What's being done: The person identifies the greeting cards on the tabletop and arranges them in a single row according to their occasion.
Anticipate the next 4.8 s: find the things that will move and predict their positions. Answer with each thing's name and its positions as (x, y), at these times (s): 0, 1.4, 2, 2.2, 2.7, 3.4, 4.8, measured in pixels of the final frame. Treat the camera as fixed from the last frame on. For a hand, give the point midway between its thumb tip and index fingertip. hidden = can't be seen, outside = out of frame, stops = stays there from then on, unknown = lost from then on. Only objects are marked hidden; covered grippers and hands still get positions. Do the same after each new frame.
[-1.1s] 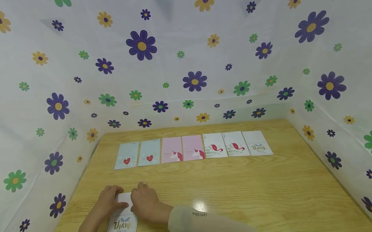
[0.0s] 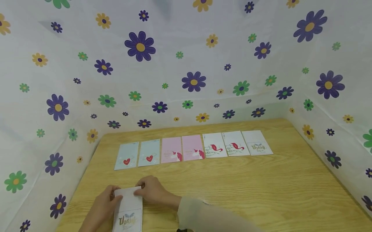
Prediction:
white "Thank you" greeting card with gold lettering: (128, 210) (157, 184) (171, 174) (174, 172) (184, 167) (193, 165) (212, 154)
left hand: (125, 190) (151, 169) (161, 169) (165, 167) (173, 163) (181, 160) (199, 151)
right hand: (137, 189) (168, 177) (180, 168) (184, 167) (194, 162) (202, 160) (222, 150)

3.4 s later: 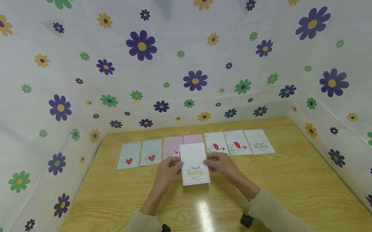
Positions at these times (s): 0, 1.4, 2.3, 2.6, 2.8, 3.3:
white "Thank you" greeting card with gold lettering: (195, 164) (214, 153) (224, 151) (229, 151) (232, 150) (240, 147)
left hand: (183, 159) (201, 151) (211, 148) (216, 148) (220, 148) (228, 146)
right hand: (204, 160) (224, 150) (233, 147) (237, 148) (241, 146) (249, 144)

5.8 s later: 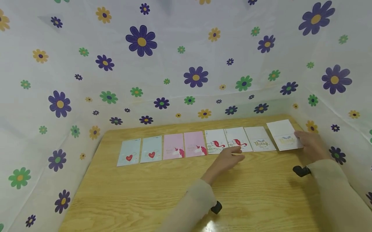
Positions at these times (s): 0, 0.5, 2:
left hand: (243, 150) (219, 155) (156, 163)
right hand: (299, 133) (297, 132) (290, 134)

